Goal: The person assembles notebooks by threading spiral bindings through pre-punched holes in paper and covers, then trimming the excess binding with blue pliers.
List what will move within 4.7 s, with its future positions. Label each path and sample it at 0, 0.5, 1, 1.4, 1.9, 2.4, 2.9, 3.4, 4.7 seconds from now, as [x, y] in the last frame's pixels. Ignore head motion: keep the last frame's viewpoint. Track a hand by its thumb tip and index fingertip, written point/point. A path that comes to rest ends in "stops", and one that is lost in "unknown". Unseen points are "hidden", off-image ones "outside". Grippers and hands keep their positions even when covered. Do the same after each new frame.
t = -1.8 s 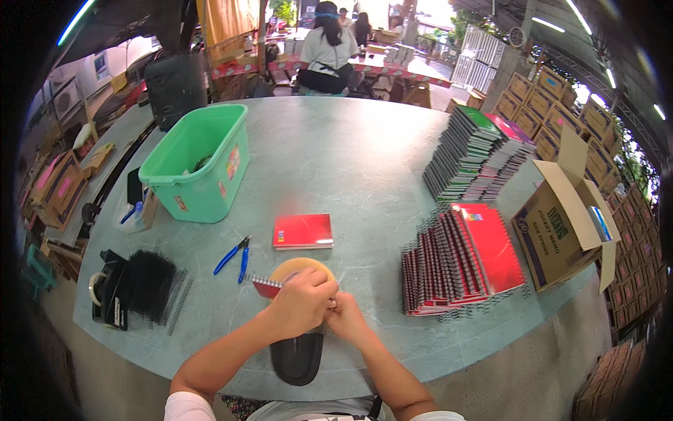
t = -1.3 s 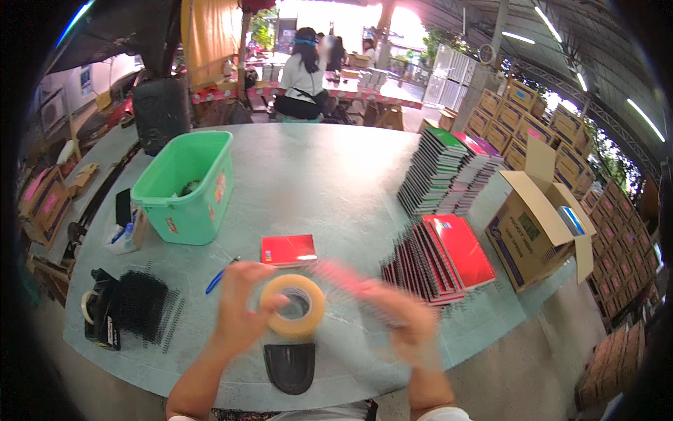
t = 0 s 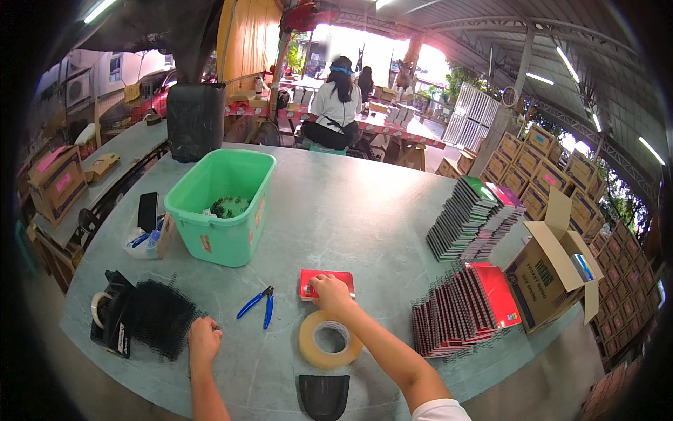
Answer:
red spiral notebook: [326, 282] [320, 287] [338, 350] [327, 342] [329, 336] [332, 338] [332, 333] [336, 329] [335, 337]
black rubber pad: [323, 396] [323, 396] [323, 396] [323, 396] [323, 396] [323, 396] [323, 396] [323, 396] [326, 354]
black spiral coil: [197, 324] [213, 364] [202, 373] [281, 344] [282, 342] [283, 340] [281, 332] [276, 324] [318, 323]
left hand: [221, 334]/[213, 327] [262, 340]/[248, 333] [235, 375]/[229, 365] [308, 347]/[303, 336] [285, 335]/[281, 330] [297, 340]/[291, 334] [295, 340]/[288, 327] [301, 348]/[289, 340] [315, 347]/[329, 328]
right hand: [316, 299]/[313, 286] [322, 294]/[319, 282] [357, 352]/[356, 340] [345, 353]/[344, 343] [320, 340]/[313, 327] [321, 340]/[311, 330] [304, 335]/[304, 325] [308, 331]/[306, 317] [347, 342]/[345, 332]

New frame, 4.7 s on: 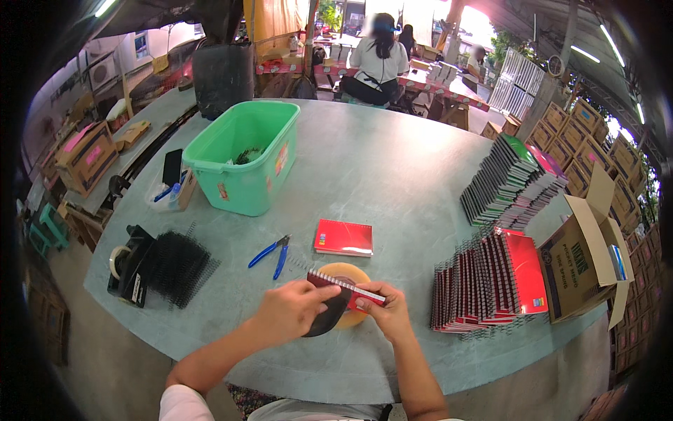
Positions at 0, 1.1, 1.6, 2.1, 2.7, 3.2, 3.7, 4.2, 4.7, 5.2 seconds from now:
red spiral notebook: [346, 294] [341, 296] [338, 295] [333, 295] [340, 306] [544, 304] [527, 270] stops
black rubber pad: [324, 312] [320, 349] stops
black spiral coil: [324, 276] [336, 288] [330, 285] [326, 285] [335, 296] [504, 308] [513, 272] stops
left hand: [316, 302]/[332, 282] [345, 307]/[347, 292] [370, 312]/[376, 295] [372, 313]/[374, 303] [311, 308]/[317, 293] [338, 328]/[337, 306] [331, 325]/[336, 317] [338, 389]/[356, 387] outside [303, 287]/[305, 271]
right hand: [355, 300]/[355, 289] [357, 299]/[355, 284] [359, 309]/[354, 304] [357, 311]/[352, 309] [354, 305]/[364, 281] [554, 311]/[581, 258] [545, 262]/[544, 249] [544, 249]/[551, 226] [328, 245]/[325, 230] [340, 240]/[341, 225]

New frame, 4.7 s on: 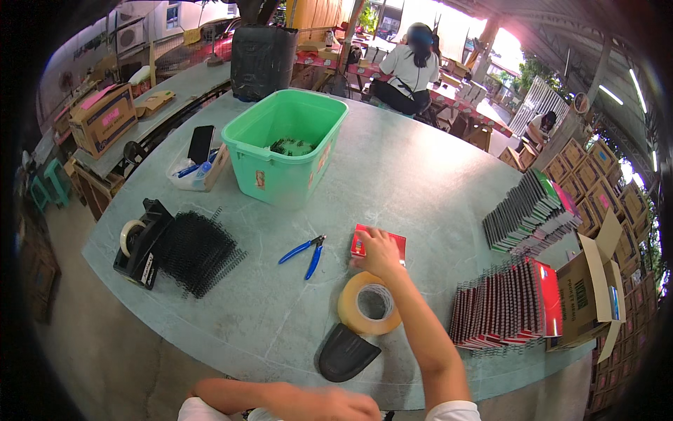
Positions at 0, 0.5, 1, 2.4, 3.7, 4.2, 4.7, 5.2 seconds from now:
red spiral notebook: [379, 248] [376, 244] [389, 308] [380, 306] [385, 303] [386, 300] [389, 306] [382, 312]
black rubber pad: [347, 354] [347, 354] [347, 354] [347, 354] [354, 323] [370, 316] [381, 313] [366, 360]
black spiral coil: hidden hidden hidden [316, 299] [338, 271] [369, 285] [359, 285] [354, 301]
left hand: outside [342, 292]/[344, 276] [347, 306]/[348, 289] [334, 303]/[331, 289] [347, 321]/[360, 310] [364, 311]/[374, 296] [377, 313]/[394, 292] [377, 311]/[383, 300]
right hand: [361, 251]/[360, 235] [383, 249]/[385, 235] [373, 306]/[373, 295] [358, 305]/[356, 293] [392, 310]/[393, 299] [392, 312]/[393, 298] [391, 315]/[389, 301] [384, 316]/[383, 305]

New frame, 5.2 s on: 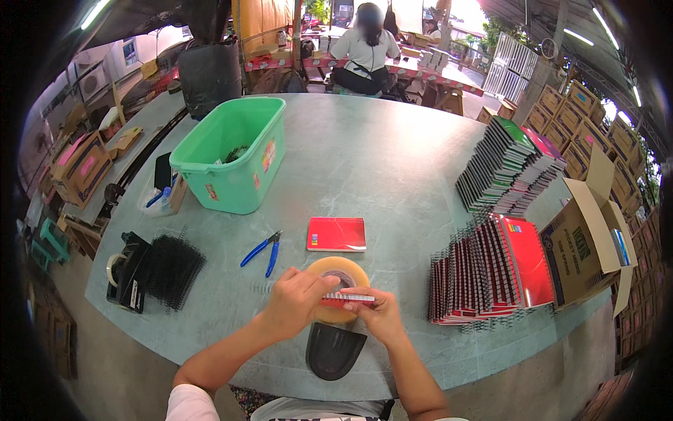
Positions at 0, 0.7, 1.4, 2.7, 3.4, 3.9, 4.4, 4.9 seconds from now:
black spiral coil: [305, 293] [303, 289] [308, 289] [310, 293] [317, 289] [322, 281] [326, 279] [326, 276]
left hand: [328, 300]/[330, 287] [333, 306]/[331, 290] [339, 301]/[336, 295] [323, 311]/[323, 293] [334, 302]/[333, 288] [340, 297]/[337, 284] [360, 298]/[363, 283] [367, 301]/[370, 292]
right hand: [344, 304]/[341, 292] [344, 306]/[341, 292] [349, 303]/[349, 292] [344, 306]/[344, 294] [349, 297]/[348, 289] [359, 294]/[355, 284] [355, 295]/[354, 291] [361, 297]/[360, 294]

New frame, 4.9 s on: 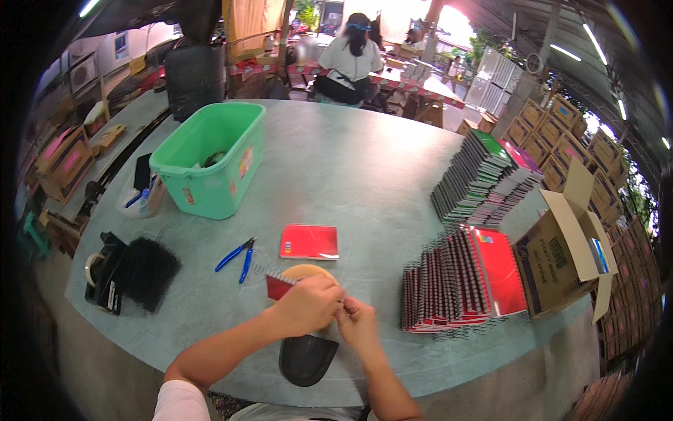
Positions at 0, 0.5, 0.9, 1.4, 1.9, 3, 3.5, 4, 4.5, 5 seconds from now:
red spiral notebook: [304, 294] [307, 307] [543, 245] [501, 259] stops
red spiral notebook: [309, 241] [309, 241] [309, 241] [309, 241] [309, 241] [338, 250] [327, 258] [307, 299] [302, 306] [302, 302]
black spiral coil: [298, 283] [301, 298] [527, 252] [484, 261] stops
left hand: [338, 308]/[341, 299] [286, 312]/[289, 293] [286, 296]/[283, 275] [252, 285]/[249, 272] [177, 282]/[167, 273] [186, 268]/[182, 258] [195, 270]/[189, 256] [258, 308]/[260, 301] [271, 303]/[268, 300] [263, 286]/[265, 305]
right hand: [332, 304]/[331, 301] [327, 311]/[323, 296] [538, 299]/[546, 271] [460, 408]/[444, 385] [328, 289]/[324, 294] [344, 246]/[356, 232] [343, 262]/[342, 252] [292, 291]/[293, 281] [281, 303]/[281, 293] [281, 302]/[282, 294]

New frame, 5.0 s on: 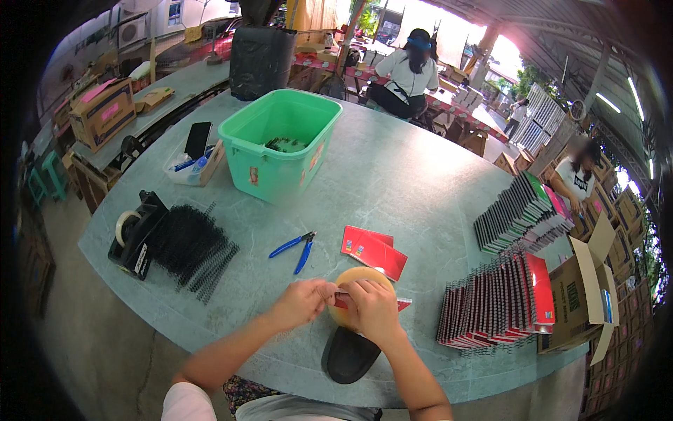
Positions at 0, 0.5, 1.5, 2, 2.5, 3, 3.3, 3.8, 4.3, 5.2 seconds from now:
black rubber pad: [350, 356] [350, 356] [350, 356] [350, 356] [350, 356] [335, 326] [325, 289] [348, 308] [356, 311] [340, 346]
black spiral coil: [316, 295] [315, 300] [311, 295] [303, 287] [311, 286] [323, 260] [330, 281] [319, 283] [350, 281] [363, 289]
left hand: [330, 281]/[325, 300] [332, 300]/[332, 301] [331, 298]/[328, 296] [318, 293]/[317, 283] [312, 289]/[315, 279] [327, 322]/[314, 294] [313, 287]/[316, 253] [340, 311]/[359, 289] [344, 305]/[356, 283] [359, 294]/[359, 282]
right hand: [342, 299]/[345, 292] [343, 295]/[348, 289] [345, 296]/[344, 286] [340, 298]/[341, 277] [337, 292]/[340, 282] [382, 305]/[382, 290] [380, 307]/[381, 294] [383, 305]/[388, 292] [379, 307]/[381, 295] [377, 312]/[374, 296]

